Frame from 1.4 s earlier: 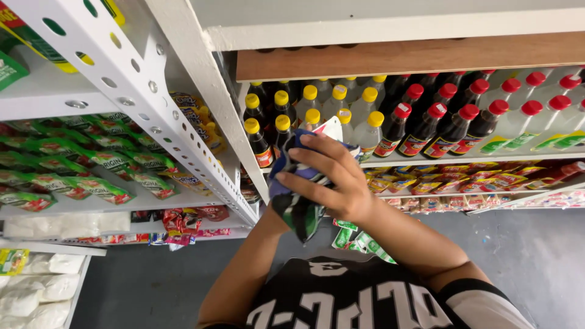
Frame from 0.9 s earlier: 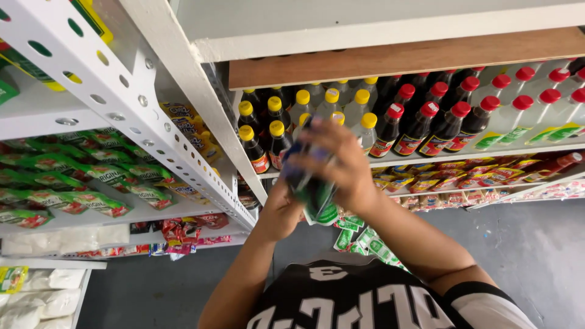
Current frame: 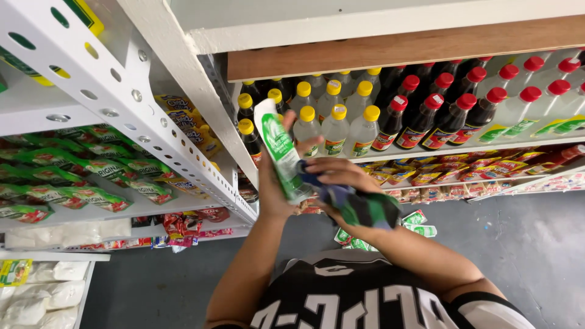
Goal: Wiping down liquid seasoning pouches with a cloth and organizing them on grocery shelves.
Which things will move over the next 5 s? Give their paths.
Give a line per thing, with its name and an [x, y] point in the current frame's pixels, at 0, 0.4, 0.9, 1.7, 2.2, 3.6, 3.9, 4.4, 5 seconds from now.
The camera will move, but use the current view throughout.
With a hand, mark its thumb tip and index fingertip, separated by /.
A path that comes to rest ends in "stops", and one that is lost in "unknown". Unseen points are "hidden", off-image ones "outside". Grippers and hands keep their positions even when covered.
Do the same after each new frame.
green and white seasoning pouch: [280, 151] [312, 192] [301, 164] [311, 190] [303, 173] [307, 154] [303, 171] [307, 172] [299, 155]
blue, green and black cloth: [355, 201] [318, 158] [301, 170] [301, 161] [317, 152] [313, 211] [328, 180] [329, 182] [350, 176]
left hand: [262, 147]/[288, 116] [296, 167]/[316, 164] [299, 152]/[323, 130] [307, 142]/[302, 123] [290, 163]/[304, 163] [281, 150]/[320, 131] [286, 153]/[316, 141] [296, 161]/[320, 148] [281, 152]/[296, 136]
right hand: [309, 199]/[317, 180] [306, 170]/[294, 153] [293, 178]/[282, 165] [288, 161]/[281, 143] [298, 158]/[295, 138] [304, 209]/[288, 195] [323, 182]/[306, 171] [325, 187]/[309, 170] [347, 167]/[348, 161]

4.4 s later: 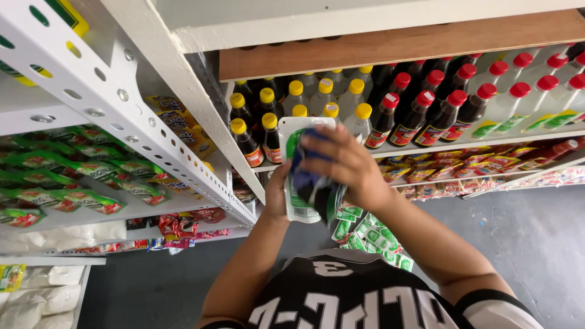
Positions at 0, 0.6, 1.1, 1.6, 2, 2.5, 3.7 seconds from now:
green and white seasoning pouch: [296, 169] [290, 153] [294, 151] [285, 150] [303, 165] [299, 152] [344, 138]
blue, green and black cloth: [316, 178] [341, 173] [344, 188] [307, 209] [315, 164] [306, 183] [377, 175]
left hand: [285, 159]/[308, 145] [271, 150]/[286, 134] [298, 155]/[280, 117] [291, 161]/[290, 134] [283, 166]/[298, 145] [279, 160]/[303, 151] [352, 172]/[344, 118]
right hand: [312, 183]/[296, 167] [337, 164]/[338, 158] [309, 191]/[321, 164] [286, 204]/[284, 186] [290, 168]/[288, 144] [294, 190]/[284, 167] [352, 172]/[357, 151]

